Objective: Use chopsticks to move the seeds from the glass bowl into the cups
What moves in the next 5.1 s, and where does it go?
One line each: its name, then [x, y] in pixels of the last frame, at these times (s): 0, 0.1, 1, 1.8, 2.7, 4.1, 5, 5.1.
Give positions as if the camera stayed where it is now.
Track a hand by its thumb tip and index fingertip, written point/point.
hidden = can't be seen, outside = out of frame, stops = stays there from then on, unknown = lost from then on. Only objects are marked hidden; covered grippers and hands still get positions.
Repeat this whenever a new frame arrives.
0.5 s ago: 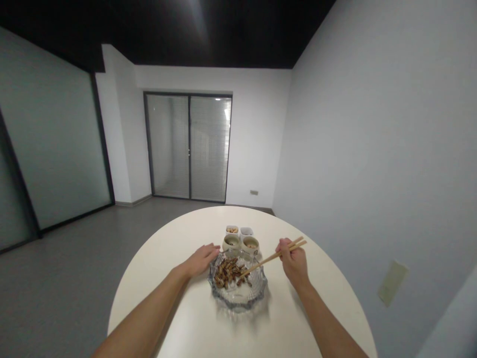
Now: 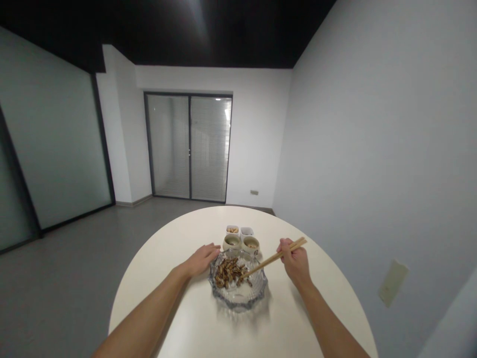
pair of wooden chopsticks: [274, 258] [273, 259] [268, 259] [266, 258] [261, 261] [274, 240] [263, 256] [262, 257]
right hand: [282, 238]/[277, 254] [281, 238]/[277, 254] [273, 242]/[269, 257] [270, 245]/[267, 257] [262, 251]/[262, 264] [274, 235]/[270, 239] [269, 244]/[264, 256] [267, 245]/[264, 257]

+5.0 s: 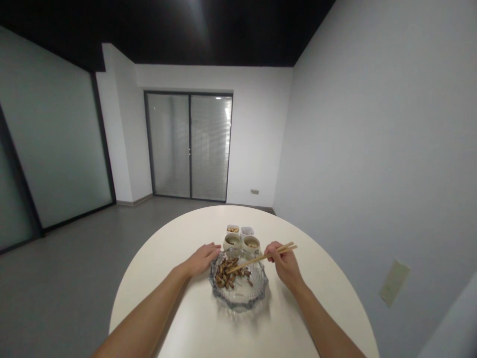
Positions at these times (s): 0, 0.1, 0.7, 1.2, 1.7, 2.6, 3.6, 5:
pair of wooden chopsticks: [263, 257] [262, 257] [263, 255] [283, 241] [283, 239] [264, 255] [263, 254] [257, 259]
right hand: [268, 245]/[264, 256] [267, 246]/[263, 257] [269, 243]/[265, 255] [291, 235]/[283, 241] [288, 234]/[282, 238] [267, 245]/[267, 253] [265, 245]/[264, 254] [257, 250]/[257, 263]

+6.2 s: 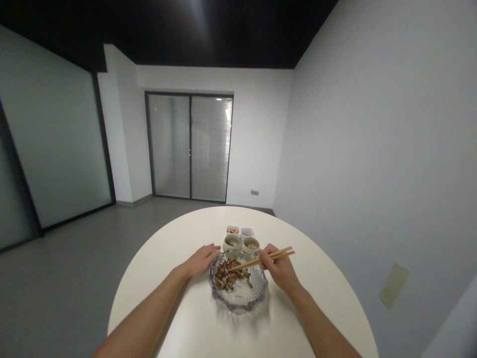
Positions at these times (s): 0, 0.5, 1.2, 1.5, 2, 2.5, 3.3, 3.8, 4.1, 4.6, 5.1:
pair of wooden chopsticks: [260, 261] [270, 251] [277, 241] [284, 245] [269, 265] [259, 259] [253, 266] [255, 265] [261, 259] [262, 262] [258, 264]
right hand: [259, 249]/[262, 263] [272, 240]/[272, 253] [274, 234]/[272, 242] [284, 235]/[278, 244] [269, 245]/[266, 264] [258, 249]/[258, 261] [251, 256]/[252, 268] [255, 253]/[255, 266] [262, 247]/[260, 259] [265, 246]/[260, 261] [259, 250]/[254, 265]

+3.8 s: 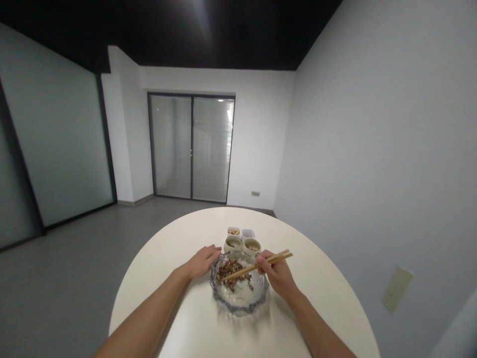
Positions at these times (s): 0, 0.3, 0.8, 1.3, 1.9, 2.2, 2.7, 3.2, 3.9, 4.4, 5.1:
pair of wooden chopsticks: [256, 266] [263, 261] [263, 264] [260, 266] [262, 265] [258, 268] [263, 263] [284, 247] [279, 243] [283, 243] [274, 250]
right hand: [256, 255]/[257, 268] [264, 249]/[261, 261] [266, 248]/[261, 262] [261, 251]/[255, 266] [268, 250]/[259, 264] [256, 256]/[255, 269] [265, 249]/[260, 262] [290, 238]/[279, 244] [280, 236]/[272, 241] [286, 236]/[276, 242] [282, 239]/[269, 247]

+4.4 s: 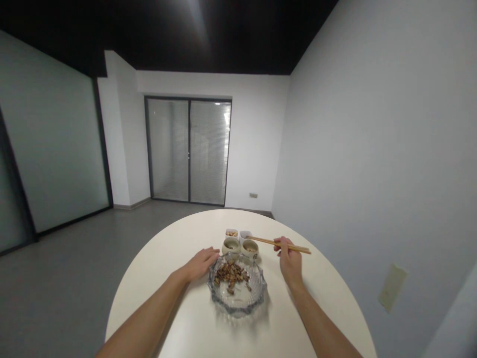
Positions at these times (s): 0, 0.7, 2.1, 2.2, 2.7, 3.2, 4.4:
pair of wooden chopsticks: [280, 244] [271, 250] [265, 260] [268, 257] [278, 249] [277, 248] [261, 262]
right hand: [283, 236]/[274, 242] [278, 239]/[266, 248] [267, 245]/[265, 260] [271, 243]/[267, 257] [277, 239]/[273, 250] [276, 239]/[273, 251] [263, 248]/[260, 265]

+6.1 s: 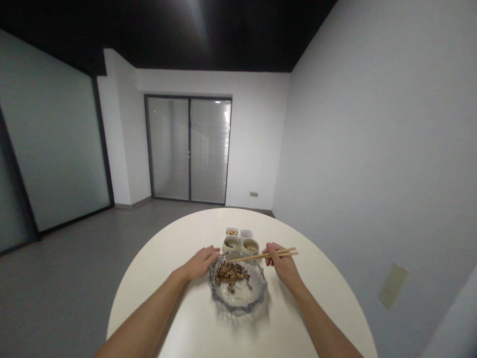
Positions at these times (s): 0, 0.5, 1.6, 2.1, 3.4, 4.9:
pair of wooden chopsticks: [262, 256] [262, 260] [280, 248] [278, 247] [258, 264] [265, 260]
right hand: [267, 242]/[262, 254] [264, 247]/[260, 260] [281, 239]/[274, 246] [277, 238]/[271, 247] [261, 250]/[255, 265] [268, 246]/[261, 261]

